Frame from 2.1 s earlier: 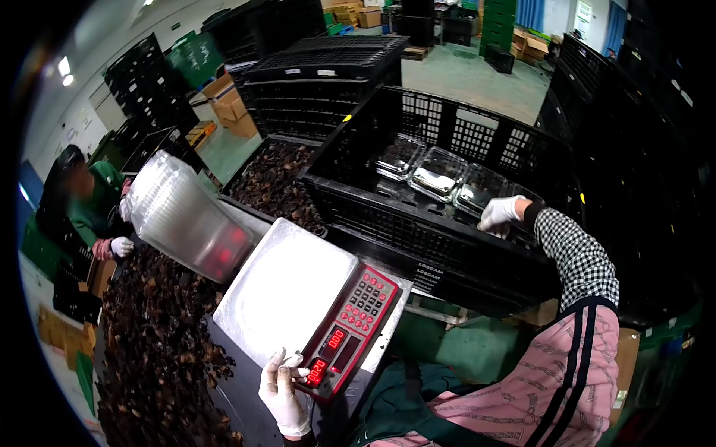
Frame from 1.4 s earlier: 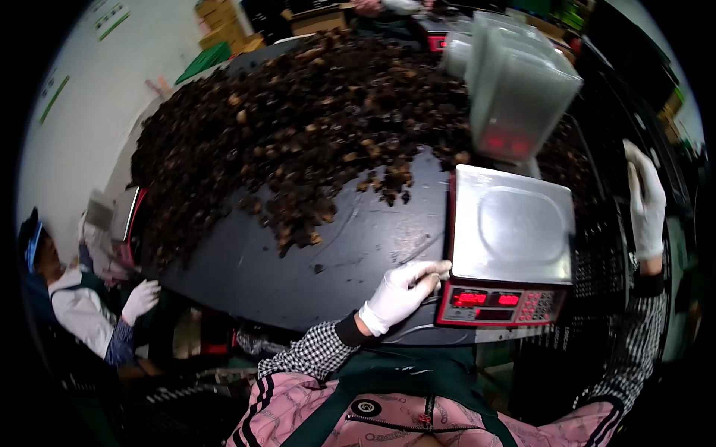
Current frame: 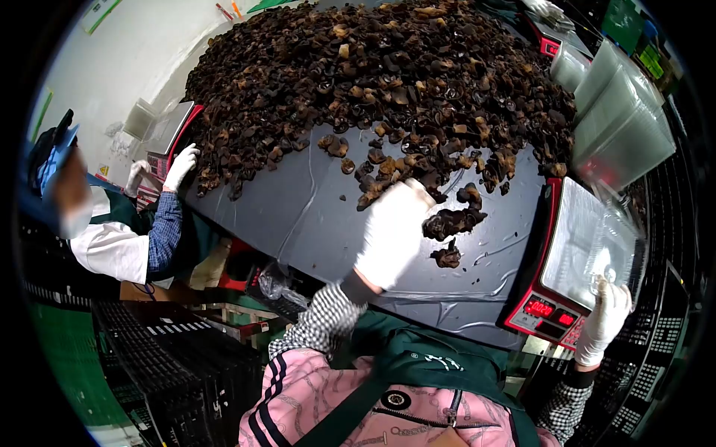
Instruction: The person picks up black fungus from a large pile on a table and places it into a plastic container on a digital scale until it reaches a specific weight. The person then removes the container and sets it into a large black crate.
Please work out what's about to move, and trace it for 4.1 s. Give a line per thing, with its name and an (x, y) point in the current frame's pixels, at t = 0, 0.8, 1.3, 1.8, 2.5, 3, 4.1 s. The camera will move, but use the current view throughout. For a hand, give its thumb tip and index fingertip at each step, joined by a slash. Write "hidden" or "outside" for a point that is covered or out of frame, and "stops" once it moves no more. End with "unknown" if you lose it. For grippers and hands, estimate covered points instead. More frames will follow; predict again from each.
clear plastic clamshell container: (599, 240) (594, 258) stops
handful of black fungus: hidden (430, 255) (477, 320) (471, 316) (472, 325) (462, 326) (453, 305)
left hand: (415, 221)/(430, 198) (417, 265)/(427, 249) (397, 205)/(393, 173) (286, 289)/(289, 279) (376, 180)/(379, 164) (291, 254)/(290, 244) (443, 282)/(460, 261)
right hand: (600, 291)/(602, 279) (473, 281)/(451, 262) (485, 295)/(475, 300) (482, 289)/(466, 295) (476, 307)/(466, 303) (464, 304)/(453, 302) (470, 299)/(449, 271)

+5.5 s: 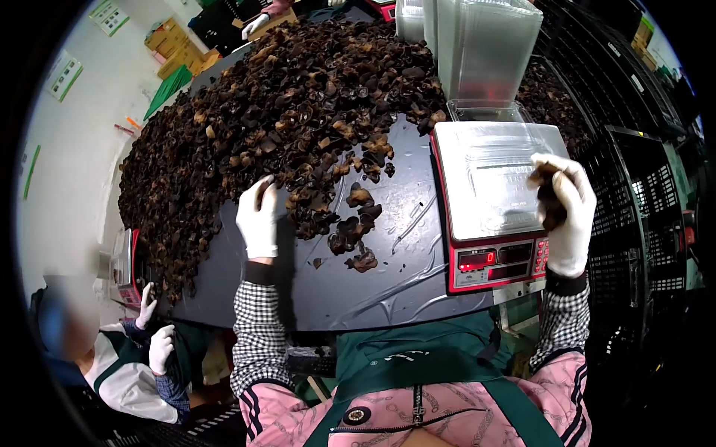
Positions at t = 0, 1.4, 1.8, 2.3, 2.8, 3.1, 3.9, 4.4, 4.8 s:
handful of black fungus: (548, 196) (523, 189) (523, 189) (523, 189) (523, 189) (523, 189) hidden hidden hidden
handful of black fungus: (352, 231) (360, 234) (355, 245) (381, 241) (374, 238) (500, 195) (519, 190) (519, 190) hidden
left hand: (271, 189)/(268, 179) (358, 251)/(355, 233) (365, 285)/(321, 240) (390, 276)/(364, 224) (364, 255)/(363, 245) (375, 230)/(375, 221) (369, 184)/(354, 158) (367, 236)/(370, 228) (340, 240)/(345, 227)
right hand: (558, 172)/(543, 162) (416, 286)/(406, 285) (373, 243)/(356, 222) (398, 240)/(389, 229) (383, 241)/(375, 228) (499, 215)/(489, 188) (561, 220)/(565, 191) (407, 287)/(388, 277) (409, 284)/(396, 274)

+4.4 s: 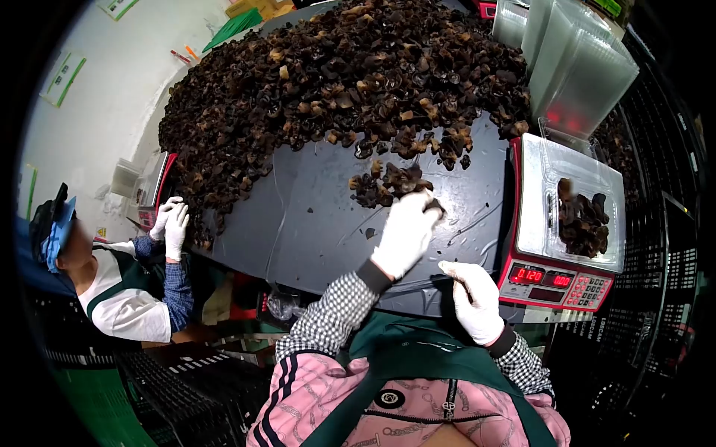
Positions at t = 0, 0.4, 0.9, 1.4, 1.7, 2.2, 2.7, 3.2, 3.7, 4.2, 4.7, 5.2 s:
handful of black fungus: hidden hidden (437, 232) (466, 275) (462, 272) (456, 280) (456, 310) (457, 306) (454, 306) (457, 282) (489, 283) (621, 214)
left hand: (431, 221)/(436, 214) (406, 217)/(416, 206) (421, 237)/(434, 224) (437, 222)/(456, 205) (425, 230)/(434, 209) (444, 284)/(455, 260) (428, 264)/(435, 249) (402, 242)/(413, 215) (413, 232)/(415, 204) (445, 274)/(457, 253) (429, 178)/(442, 168) (574, 235)/(604, 211)
right hand: (459, 282)/(447, 268) (460, 280)/(452, 267) (473, 260)/(446, 255) (489, 254)/(455, 248) (484, 257)/(454, 248) (459, 276)/(459, 247) (455, 295)/(441, 272) (457, 291)/(443, 286) (453, 289)/(439, 289) (469, 269)/(448, 263) (483, 287)/(470, 272) (611, 213)/(629, 186)

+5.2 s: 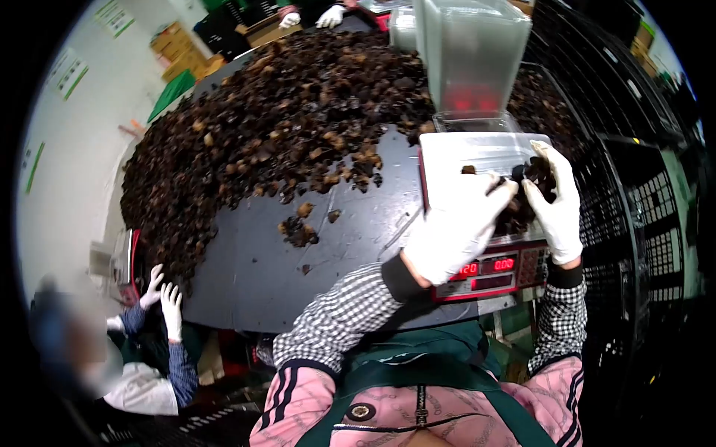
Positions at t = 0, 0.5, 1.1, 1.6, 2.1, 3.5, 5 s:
handful of black fungus: (539, 179) (515, 176) hidden hidden hidden hidden hidden
left hand: (485, 219)/(510, 185) (373, 162)/(375, 142) (440, 197)/(449, 170) (506, 223)/(522, 176) (478, 207)/(498, 168) (490, 169)/(488, 151) (474, 212)/(491, 191)
right hand: (529, 181)/(541, 146) (509, 232)/(507, 207) (539, 230)/(546, 208) (537, 187)/(545, 174) (564, 187)/(564, 185) (586, 224)/(590, 214) (537, 193)/(535, 182)

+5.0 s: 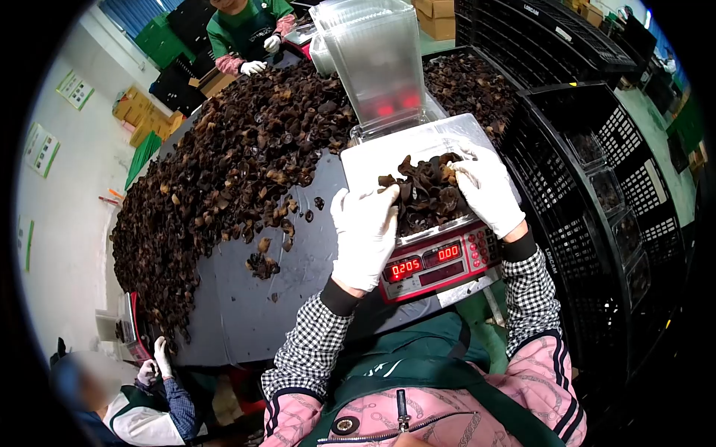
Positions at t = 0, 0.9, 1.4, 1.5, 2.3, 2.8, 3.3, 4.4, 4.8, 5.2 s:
left hand: (391, 211)/(399, 188) (392, 183)/(407, 170) (302, 200)/(307, 177) (308, 203)/(311, 180) (421, 189)/(435, 176) (422, 181)/(419, 171) (420, 172)/(416, 172) (383, 185)/(390, 172) (355, 154)/(347, 139) (370, 135)/(346, 115)
right hand: (461, 175)/(456, 164) (470, 174)/(455, 159) (510, 180)/(506, 154) (506, 183)/(503, 159) (498, 202)/(496, 185) (507, 205)/(502, 187) (516, 207)/(509, 190) (507, 177)/(501, 163) (552, 182)/(535, 178) (523, 194)/(515, 181)

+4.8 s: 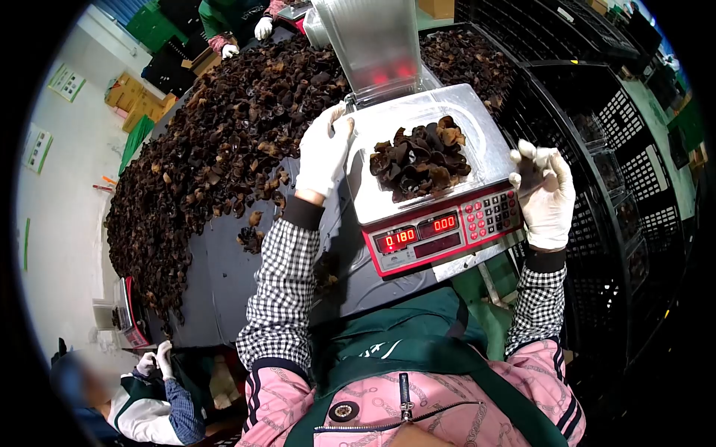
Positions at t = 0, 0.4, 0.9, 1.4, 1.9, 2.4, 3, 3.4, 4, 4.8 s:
clear plastic clamshell container: (417, 153) (418, 151) (424, 159) (423, 155) (421, 154) (443, 158) (627, 122) (576, 143) hidden hidden
clear plastic clamshell container: hidden hidden hidden hidden hidden hidden hidden hidden (369, 29) (323, 1)
left hand: (348, 121)/(340, 107) (363, 103)/(339, 84) (383, 143)/(381, 120) (399, 192)/(398, 180) (379, 198)/(350, 163) (397, 203)/(382, 168) (390, 194)/(389, 164) (254, 225)/(255, 208) (243, 260)/(242, 249) (311, 286)/(305, 276)
right hand: (554, 151)/(536, 147) (523, 163)/(515, 150) (453, 183)/(495, 133) (485, 159)/(488, 146) (486, 170)/(478, 182) (505, 186)/(497, 186) (663, 139)/(656, 153) (570, 151)/(571, 149) outside (358, 16)/(352, 1)

